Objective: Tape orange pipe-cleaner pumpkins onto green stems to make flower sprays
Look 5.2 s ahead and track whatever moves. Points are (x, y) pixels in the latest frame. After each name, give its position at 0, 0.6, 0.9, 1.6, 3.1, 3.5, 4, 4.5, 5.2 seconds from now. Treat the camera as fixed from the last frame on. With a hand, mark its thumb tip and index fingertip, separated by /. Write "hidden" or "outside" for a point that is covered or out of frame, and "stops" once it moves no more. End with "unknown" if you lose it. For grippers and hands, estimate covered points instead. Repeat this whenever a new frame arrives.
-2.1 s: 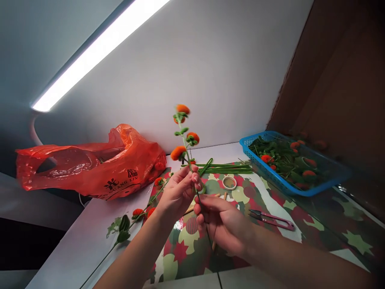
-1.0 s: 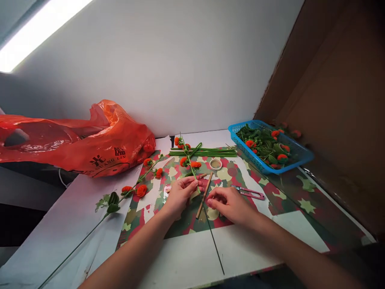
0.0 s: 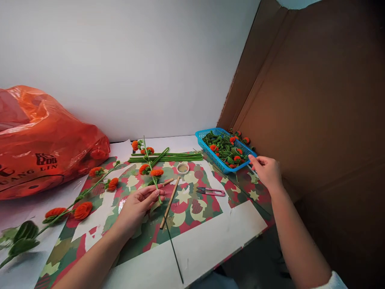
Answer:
green stem spray with orange pipe-cleaner pumpkins: (155, 183) (153, 179) (154, 181) (153, 180) (133, 188) (126, 187) (135, 189) (138, 189) (133, 189)
green floral tape roll: hidden hidden (241, 142) (245, 136) (194, 180) stops
green pipe-cleaner leaf: hidden hidden (232, 157) (232, 157) (162, 177) (162, 196) (169, 200) (175, 194) (190, 245)
left hand: (162, 192)/(162, 188) (161, 191)/(158, 188) (160, 192)/(158, 188) (160, 193)/(158, 188) (141, 191)/(144, 190) (135, 190)/(138, 192) (143, 194)/(144, 198) (145, 196)/(144, 199) (142, 193)/(136, 199)
right hand: (251, 157)/(251, 165) (235, 146)/(233, 145) (242, 141)/(239, 138) (244, 131)/(244, 136) (147, 188)/(154, 189) (144, 211)/(142, 202) (148, 212)/(153, 210) (148, 204)/(166, 206) (150, 251)/(172, 248)

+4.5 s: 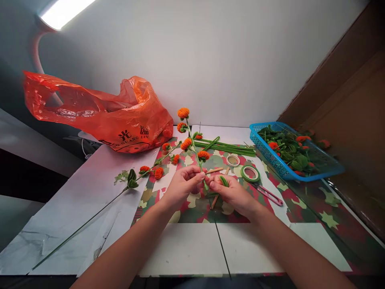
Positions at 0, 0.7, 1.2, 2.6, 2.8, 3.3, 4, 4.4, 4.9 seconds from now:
green pipe-cleaner leaf: (224, 181) (238, 234) (225, 174) (226, 187) (221, 182) (215, 173) (209, 172) (208, 168) (206, 169)
left hand: (207, 175)/(203, 177) (204, 172)/(196, 175) (208, 175)/(201, 177) (213, 178)/(206, 182) (211, 176)/(206, 180) (209, 174)/(204, 179) (206, 172)/(201, 174) stops
right hand: (210, 183)/(223, 190) (213, 224)/(233, 231) (226, 181)/(225, 183) (214, 191)/(215, 187) (210, 189)/(213, 185) (210, 181)/(210, 178) (209, 188)/(213, 179) (208, 198)/(207, 182) (211, 189)/(207, 189)

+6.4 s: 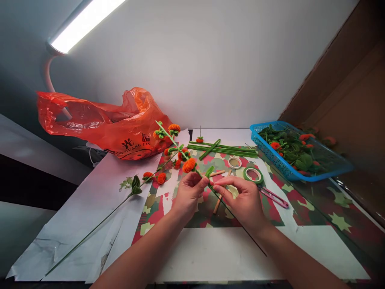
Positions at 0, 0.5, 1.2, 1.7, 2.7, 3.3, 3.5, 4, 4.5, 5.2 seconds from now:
green stem spray with orange pipe-cleaner pumpkins: (199, 173) (199, 172) (202, 174) (193, 167) (193, 168) (199, 171) (200, 173) (197, 167) (194, 167) (191, 168)
green pipe-cleaner leaf: (209, 173) (210, 174) (214, 178) (201, 167) (201, 165) (212, 173) (214, 175) (205, 167) (201, 165) (201, 165)
left hand: (208, 178)/(200, 184) (207, 179)/(200, 183) (212, 182)/(203, 185) (205, 171)/(199, 175) (205, 172)/(200, 175) (209, 179)/(206, 181) (209, 182)/(206, 183) (204, 171)/(198, 174) stops
right hand: (216, 187)/(215, 186) (213, 185)/(213, 188) (204, 196)/(204, 204) (217, 186)/(209, 182) (216, 183)/(214, 184) (214, 191)/(216, 193) (214, 193)/(212, 190) (216, 186)/(213, 186) (212, 184)/(204, 185) (210, 181)/(213, 185)

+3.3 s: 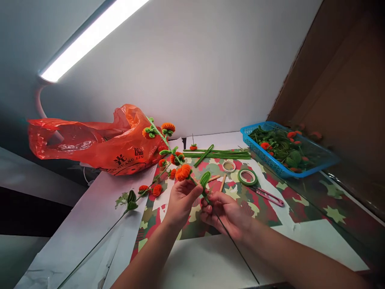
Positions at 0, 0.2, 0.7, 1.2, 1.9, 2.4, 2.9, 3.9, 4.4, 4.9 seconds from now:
green stem spray with orange pipe-cleaner pumpkins: (192, 180) (193, 181) (190, 176) (187, 177) (183, 178) (188, 179) (190, 180) (175, 203) (177, 199) (179, 201)
green pipe-cleaner leaf: (205, 180) (207, 182) (198, 175) (194, 173) (193, 174) (202, 179) (206, 180) (192, 200) (193, 196) (196, 194)
left hand: (202, 187)/(199, 189) (202, 190)/(200, 191) (197, 179)/(192, 183) (195, 178)/(190, 183) (194, 181)/(190, 183) (201, 186)/(200, 190) (198, 188)/(203, 179) (195, 184)/(192, 201) (191, 179)/(200, 199) (197, 191)/(197, 203)
right hand: (208, 198)/(210, 200) (208, 200)/(207, 197) (210, 192)/(208, 193) (206, 191)/(198, 193) (203, 189)/(206, 192) (208, 199)/(212, 196) (209, 195)/(217, 197) (199, 214)/(208, 214) stops

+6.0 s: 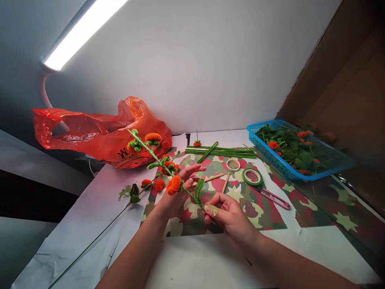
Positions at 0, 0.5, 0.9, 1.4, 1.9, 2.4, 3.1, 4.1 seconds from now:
green stem spray with orange pipe-cleaner pumpkins: (185, 190) (185, 195) (187, 191) (177, 201) (176, 202) (190, 176) (191, 179) (204, 169)
green pipe-cleaner leaf: (199, 189) (204, 191) (200, 190) (195, 200) (193, 201) (209, 179) (212, 189) (200, 188)
left hand: (193, 179)/(200, 169) (200, 193)/(209, 185) (196, 178)/(205, 172) (201, 187)/(205, 181) (203, 185)/(207, 181) (203, 184)/(203, 189) (200, 188)/(201, 193) (213, 198)/(210, 185)
right hand: (205, 207)/(213, 209) (203, 209)/(212, 212) (205, 206)/(213, 209) (199, 214)/(209, 216) (198, 217)/(207, 217) (214, 195)/(217, 197) (210, 202)/(206, 202) (217, 194)/(223, 195)

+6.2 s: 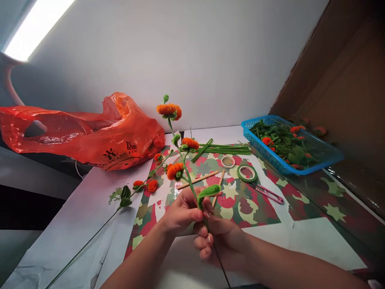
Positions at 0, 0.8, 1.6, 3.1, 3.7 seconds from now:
green stem spray with orange pipe-cleaner pumpkins: (190, 181) (192, 176) (195, 175) (198, 174) (192, 175)
green pipe-cleaner leaf: (209, 192) (188, 186) (198, 188) (205, 179) (187, 188)
right hand: (207, 218)/(202, 223) (207, 203)/(208, 199) (211, 214)/(208, 219) (209, 203)/(208, 209) (210, 215)/(206, 212)

